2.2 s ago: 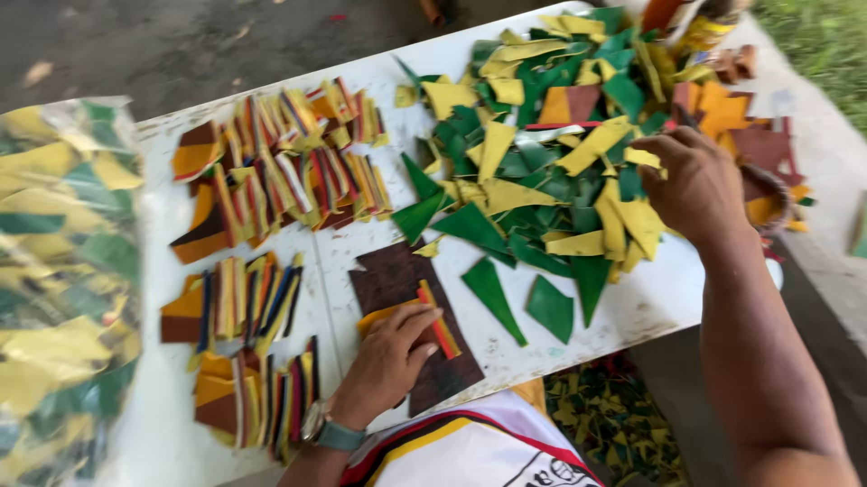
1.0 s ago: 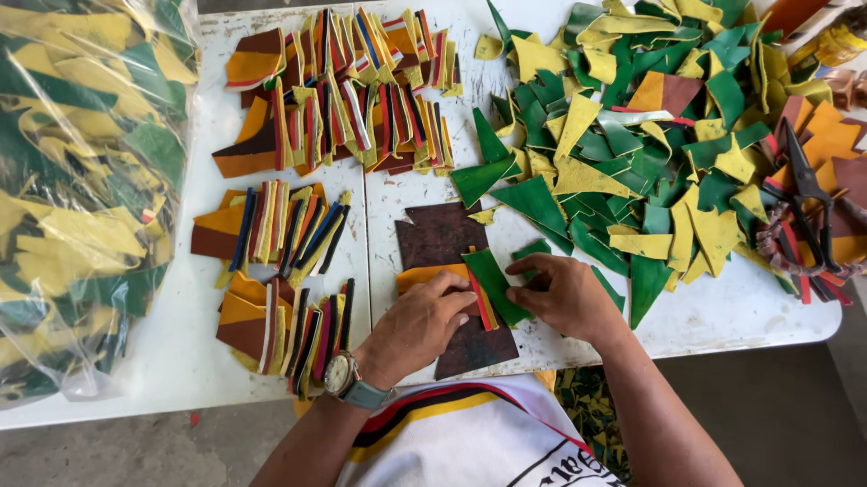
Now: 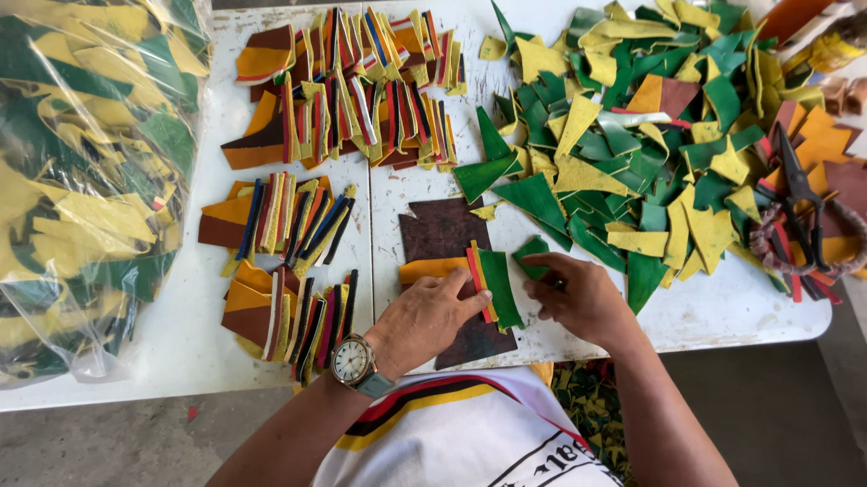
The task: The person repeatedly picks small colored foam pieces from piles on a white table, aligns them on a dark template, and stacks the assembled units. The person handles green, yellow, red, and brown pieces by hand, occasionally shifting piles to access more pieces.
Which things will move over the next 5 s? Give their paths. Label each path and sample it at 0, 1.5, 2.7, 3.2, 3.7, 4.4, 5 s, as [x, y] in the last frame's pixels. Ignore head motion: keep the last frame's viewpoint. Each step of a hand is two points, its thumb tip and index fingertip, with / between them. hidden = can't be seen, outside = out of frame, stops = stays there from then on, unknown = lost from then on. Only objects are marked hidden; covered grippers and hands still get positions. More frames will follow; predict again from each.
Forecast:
orange-brown patch with red strip: [442, 275] [442, 284] [458, 295] [179, 344] [230, 331] [237, 308] [237, 308]
green foam piece: [500, 288] [500, 288] [487, 281] [241, 330] [263, 317] hidden hidden
scissors with wrapped handles: [802, 206] [802, 206] [802, 206] [802, 206] [802, 206] [802, 206] [866, 191]
left hand: [457, 314]/[484, 299] [254, 255]/[248, 232] [457, 276]/[445, 243] [203, 325]/[204, 287] [247, 309]/[241, 281] [516, 308]/[517, 286] [593, 330]/[596, 306]
right hand: [528, 291]/[526, 264] [681, 267]/[693, 247] [512, 321]/[493, 278] [502, 323]/[495, 271] [490, 335]/[484, 295] [617, 236]/[613, 210] [848, 232]/outside

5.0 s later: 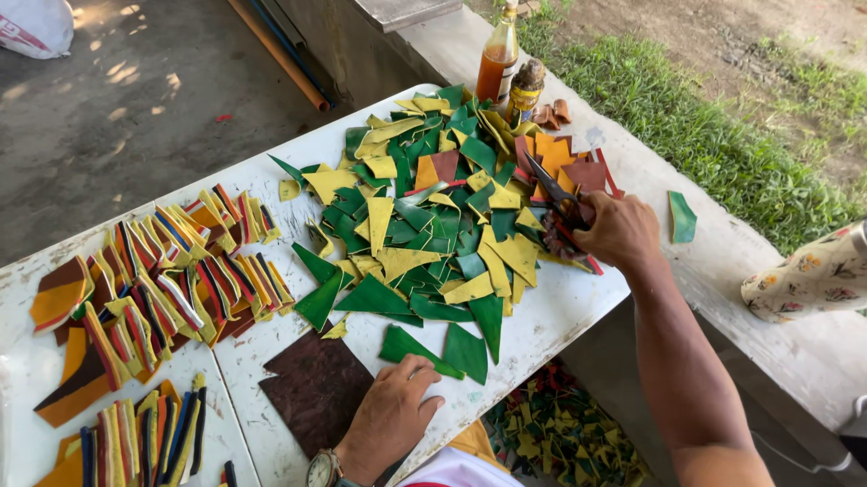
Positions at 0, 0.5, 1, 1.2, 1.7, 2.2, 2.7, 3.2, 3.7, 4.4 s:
scissors with wrapped handles: [566, 206] [482, 241] [495, 259] stops
orange-brown patch with red and black strips: hidden hidden [579, 205] [588, 169] [462, 233] [339, 366] [308, 414] [308, 422] [298, 431] [291, 428]
small yellow foam scrap: [336, 329] [336, 329] [336, 329] [336, 329] [336, 329] [336, 329] [336, 329] [336, 329] [325, 343] hidden
left hand: [442, 405]/[436, 382] [445, 419]/[439, 374] [467, 407]/[464, 358] [463, 412]/[460, 363] [410, 363]/[395, 331] [306, 369]/[298, 348] [262, 439]/[257, 430] [262, 447]/[251, 434] [311, 364]/[305, 346] [297, 468]/[288, 446]
right hand: [575, 235]/[582, 206] [521, 256]/[524, 236] [595, 198]/[607, 187] [603, 152]/[612, 140] [440, 215]/[434, 206] [394, 369]/[382, 331] [386, 486]/[371, 443] [381, 475]/[371, 443] [357, 464]/[333, 429] [383, 483]/[371, 446]

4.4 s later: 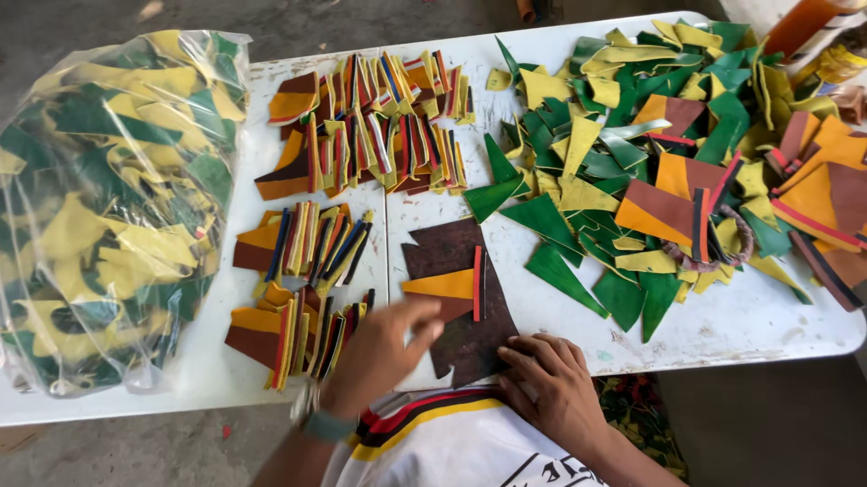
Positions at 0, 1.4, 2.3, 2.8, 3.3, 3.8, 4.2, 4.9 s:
long tapered green foam piece: hidden [508, 127] [562, 397] [547, 353] [511, 343] [508, 353] [552, 329] [549, 323]
left hand: [441, 328]/[437, 307] [450, 395]/[436, 351] [455, 359]/[446, 330] [486, 372]/[477, 345] [502, 320]/[500, 306] [504, 351]/[502, 341] [546, 322]/[538, 314] [519, 297]/[509, 278]
right hand: [499, 382]/[502, 346] [508, 131]/[510, 127] [576, 395]/[551, 363] [563, 356]/[552, 331] [527, 358]/[519, 332] [509, 375]/[507, 349] [660, 311]/[686, 294] [683, 312]/[684, 281]

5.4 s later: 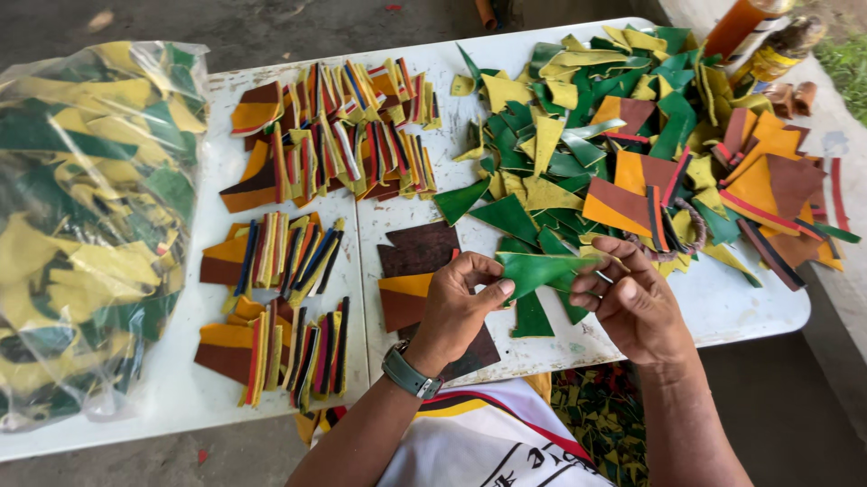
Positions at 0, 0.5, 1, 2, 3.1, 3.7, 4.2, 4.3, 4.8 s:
orange-brown patch with red and black strips: [406, 298] [406, 298] [418, 291] [424, 292] [424, 302] stops
triangular green foam piece: [539, 272] [503, 278] [496, 304] [472, 289] stops
left hand: [513, 283]/[506, 274] [484, 296]/[474, 287] [439, 309]/[440, 296] [428, 310]/[452, 291] [432, 277]/[458, 279] [427, 272]/[463, 279] [426, 279]/[461, 279] [426, 282]/[460, 280] [431, 285]/[459, 278]
right hand: [615, 287]/[596, 245] [519, 271]/[511, 267] [502, 301]/[498, 261] [484, 281]/[483, 259] [479, 283]/[484, 262] [536, 307]/[543, 277] [550, 314]/[548, 294] [550, 314]/[548, 296] [485, 325]/[490, 295]

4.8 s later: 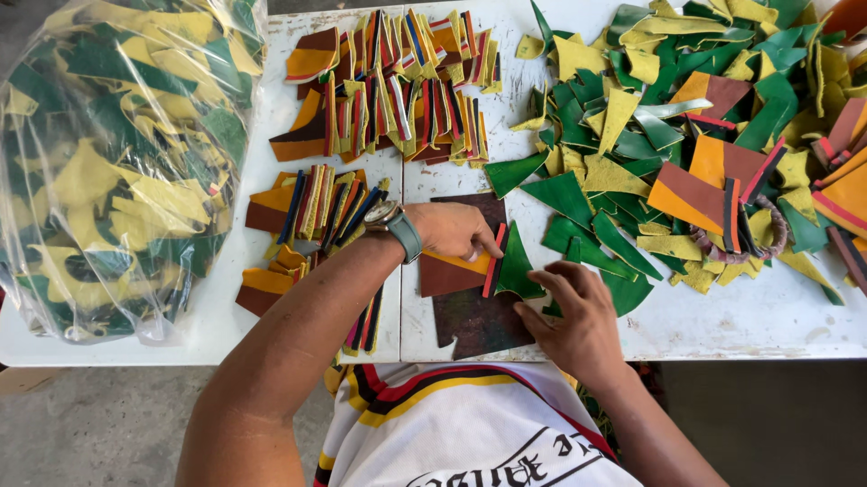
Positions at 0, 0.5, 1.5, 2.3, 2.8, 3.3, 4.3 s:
orange-brown patch with red and black strips: [458, 272] [459, 271] [459, 275] [494, 251] [485, 255] [229, 310] [250, 308]
triangular green foam piece: [516, 268] [516, 268] [516, 268] [514, 210] [496, 217] [281, 288] hidden
left hand: [470, 259]/[500, 255] [468, 257]/[496, 255] [480, 260]/[491, 232] [488, 230]/[476, 219] [486, 229]/[481, 208] [263, 295]/[259, 273] [481, 310]/[480, 277]
right hand: [525, 307]/[535, 277] [541, 292]/[548, 264] [627, 270]/[645, 247] [550, 241]/[550, 220] [517, 255]/[515, 233] [556, 282]/[555, 262] [708, 229]/[749, 186]

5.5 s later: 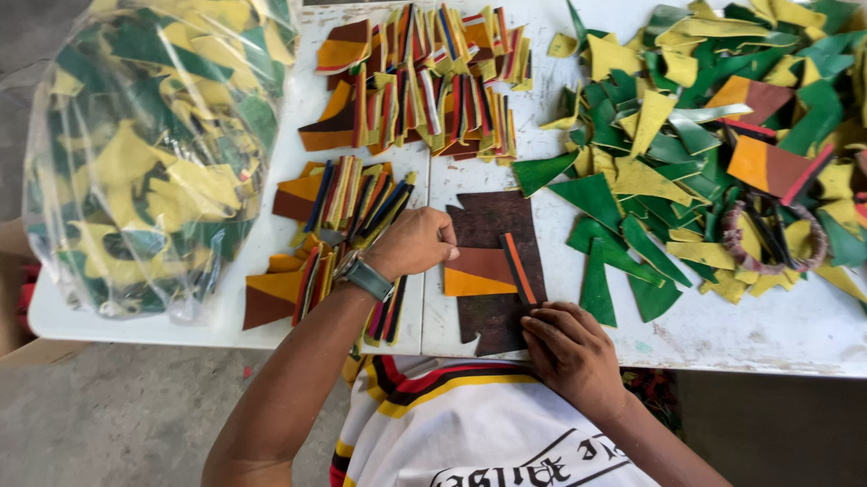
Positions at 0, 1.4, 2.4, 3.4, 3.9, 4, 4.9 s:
orange-brown patch with orange and black strips: [488, 271] [487, 267] [488, 268] [486, 270] [490, 269] [496, 271] [506, 267]
triangular green foam piece: hidden [612, 276] [537, 270] [539, 275] [539, 274] [538, 270] [536, 260]
left hand: [455, 254]/[446, 247] [518, 298]/[517, 283] [497, 314]/[527, 289] [500, 318]/[526, 288] [513, 297]/[511, 262] [510, 278]/[498, 244] [514, 256]/[498, 228]
right hand: [529, 334]/[527, 318] [609, 281]/[602, 266] [545, 254]/[547, 240] [547, 258]/[547, 244] [541, 267]/[550, 233] [533, 284]/[545, 239] [557, 278]/[542, 253]

